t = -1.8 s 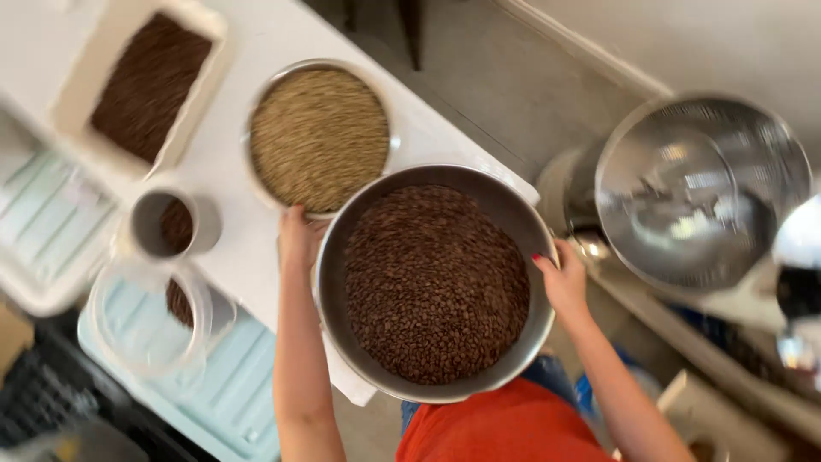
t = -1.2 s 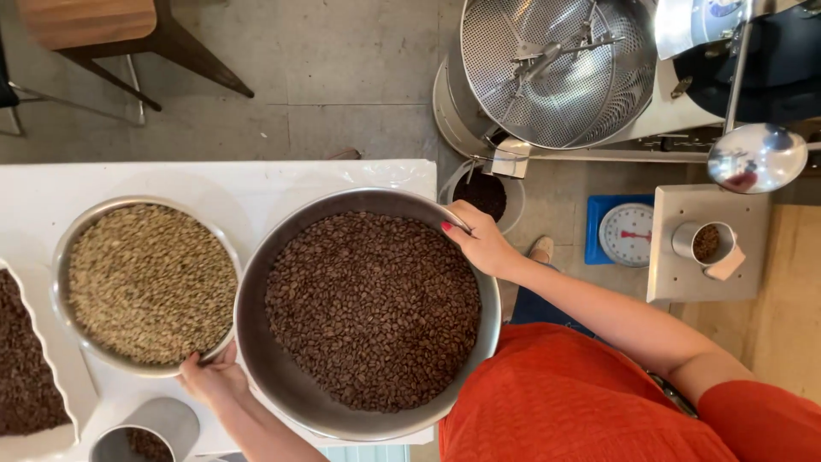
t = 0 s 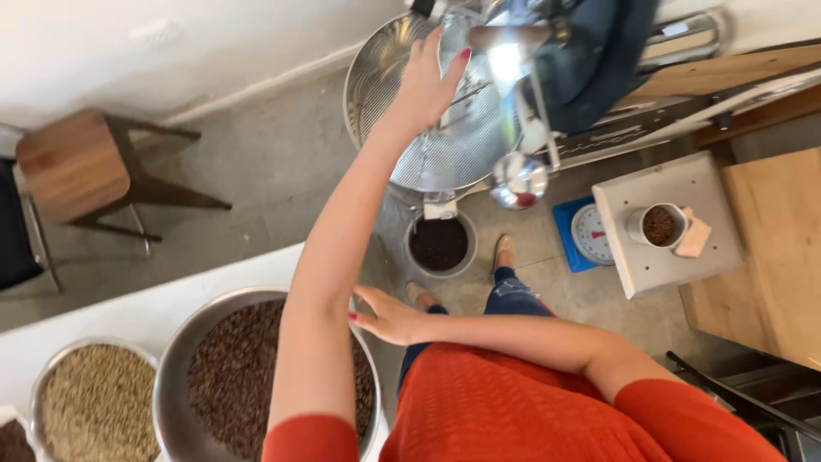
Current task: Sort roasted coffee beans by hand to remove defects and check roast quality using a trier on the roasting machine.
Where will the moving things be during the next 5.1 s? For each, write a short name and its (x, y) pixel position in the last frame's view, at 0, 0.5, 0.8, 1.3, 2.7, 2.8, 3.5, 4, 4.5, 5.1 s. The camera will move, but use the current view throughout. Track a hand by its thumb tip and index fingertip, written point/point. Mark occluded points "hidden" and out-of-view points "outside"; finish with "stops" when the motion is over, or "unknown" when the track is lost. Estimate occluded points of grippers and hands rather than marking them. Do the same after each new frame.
steel trier with wooden handle: (500, 36) (522, 40) (524, 39) (525, 37) (503, 44) (501, 45) (493, 47) (484, 56) (407, 131) (231, 340)
left hand: (464, 59)/(440, 30) (498, 61)/(487, 33) (497, 60)/(484, 39) (482, 49)/(483, 30) (466, 71)/(450, 51) (465, 73)/(449, 54) (457, 76)/(443, 61) (453, 88)/(438, 74) (377, 187)/(352, 173) (229, 412)/(180, 357)
right hand: (347, 312)/(348, 288) (475, 273)/(461, 256) (519, 264)/(504, 256) (550, 254)/(527, 251) (556, 253)/(544, 245) (557, 251)/(542, 245) (534, 259)/(520, 255) (511, 259)/(501, 257) (423, 188)/(417, 180) outside

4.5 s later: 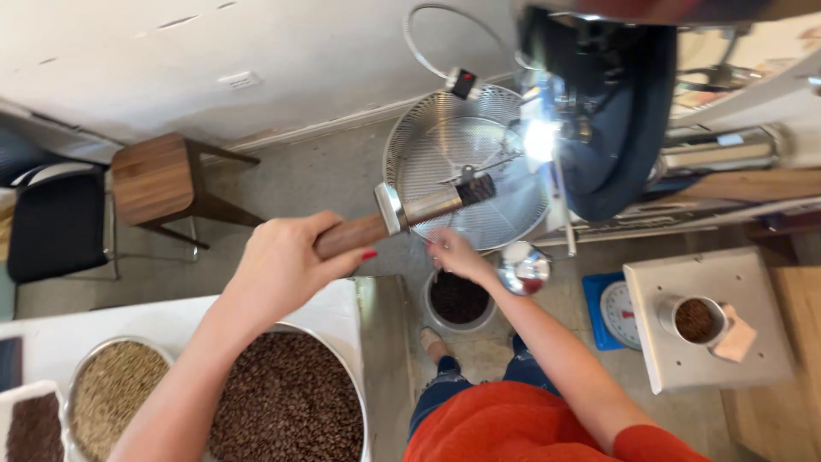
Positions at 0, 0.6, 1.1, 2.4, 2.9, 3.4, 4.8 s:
steel trier with wooden handle: (390, 218) (201, 383) (206, 369) hidden hidden hidden (456, 192)
left hand: (363, 258)/(345, 241) (183, 444)/(159, 386) (186, 429)/(159, 381) unknown
right hand: (433, 246)/(429, 238) (473, 73)/(458, 82) (477, 82)/(456, 91) outside outside outside (501, 335)/(483, 343)

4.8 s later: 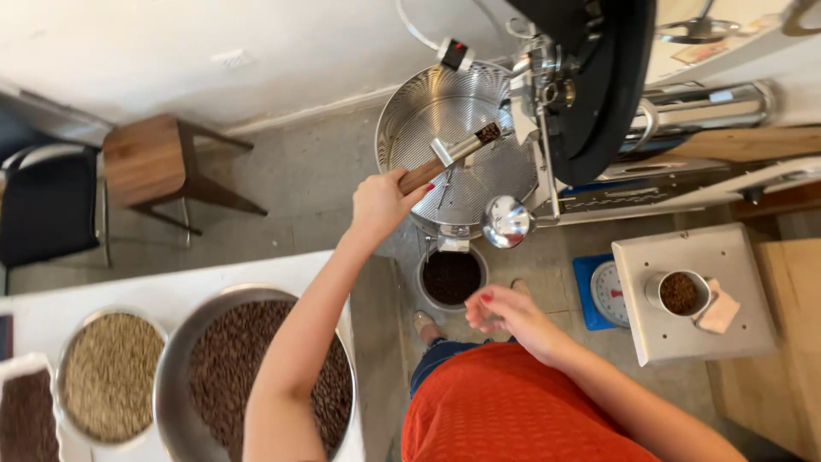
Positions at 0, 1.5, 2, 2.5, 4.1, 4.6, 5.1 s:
steel trier with wooden handle: (441, 159) (519, 94) (527, 91) (527, 91) hidden hidden hidden
left hand: (429, 190)/(409, 179) (494, 109)/(483, 88) (494, 95)/(487, 54) (473, 67)/(465, 61) unknown
right hand: (485, 296)/(469, 306) (542, 300)/(528, 296) (579, 288)/(560, 286) (594, 297)/(587, 299) (651, 286)/(646, 286) (636, 322)/(630, 316) (523, 403)/(519, 398)

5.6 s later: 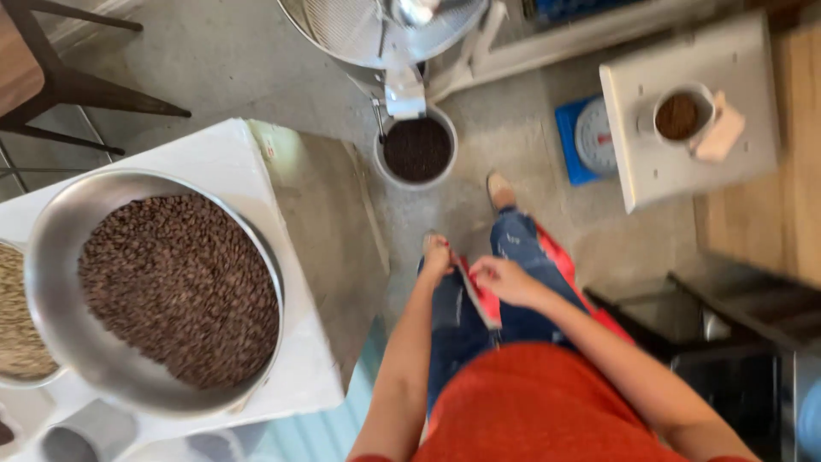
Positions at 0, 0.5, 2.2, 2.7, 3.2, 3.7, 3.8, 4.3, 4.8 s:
large steel bowl of roasted coffee beans: (154, 293) (154, 293) (403, 200) (474, 202) stops
left hand: (449, 247)/(449, 240) (430, 162)/(432, 159) (398, 316)/(347, 297) (458, 296)/(419, 272) (450, 292)/(410, 276) stops
right hand: (476, 277)/(471, 271) (430, 170)/(427, 162) (533, 142)/(543, 147) (558, 210)/(567, 210) (488, 212)/(480, 212) (476, 224)/(470, 224) stops

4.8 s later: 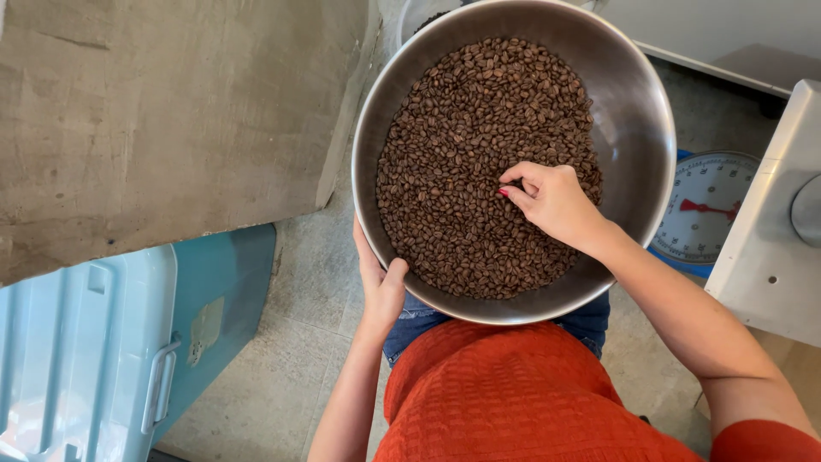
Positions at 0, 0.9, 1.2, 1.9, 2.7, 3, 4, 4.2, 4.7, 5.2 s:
left hand: (392, 264)/(353, 203) (391, 260)/(352, 204) (391, 261)/(352, 205) (393, 261)/(352, 203) (393, 263)/(352, 205) (394, 261)/(352, 202) (395, 264)/(354, 204) (395, 263)/(356, 204) (397, 264)/(358, 209) (448, 269)/(425, 201)
right hand: (511, 193)/(503, 187) (462, 187)/(448, 185) (462, 184)/(455, 186) (463, 147)/(452, 143) (494, 150)/(483, 167) (493, 103)/(475, 104) (536, 79)/(516, 90) (508, 98)/(493, 92) (504, 97)/(493, 99) (592, 158)/(570, 155)

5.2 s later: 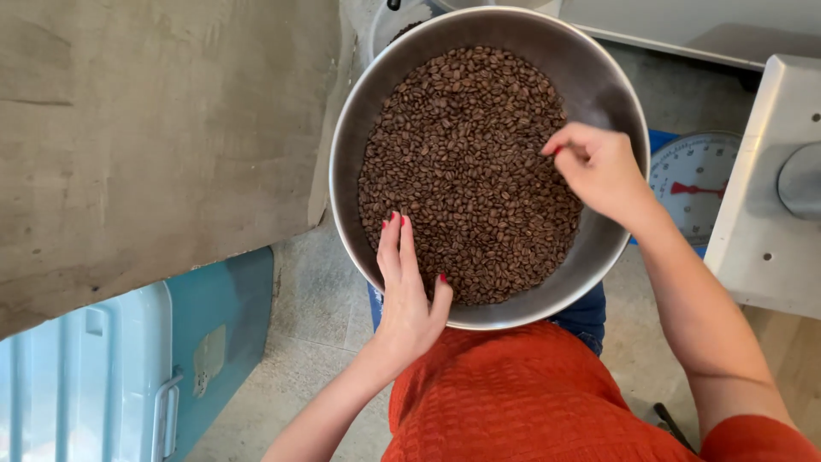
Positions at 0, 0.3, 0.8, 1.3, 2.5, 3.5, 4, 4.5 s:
left hand: (436, 281)/(405, 217) (435, 261)/(399, 201) (431, 254)/(390, 199) (423, 239)/(389, 189) (422, 236)/(392, 189) (413, 222)/(389, 187) (413, 223)/(388, 187) (411, 192)/(393, 173)
right hand: (569, 156)/(547, 155) (553, 190)/(540, 181) (549, 189)/(541, 188) (564, 207)/(546, 209) (534, 202)/(524, 187) (536, 165)/(525, 157) (515, 158)/(507, 154) (491, 194)/(474, 198)

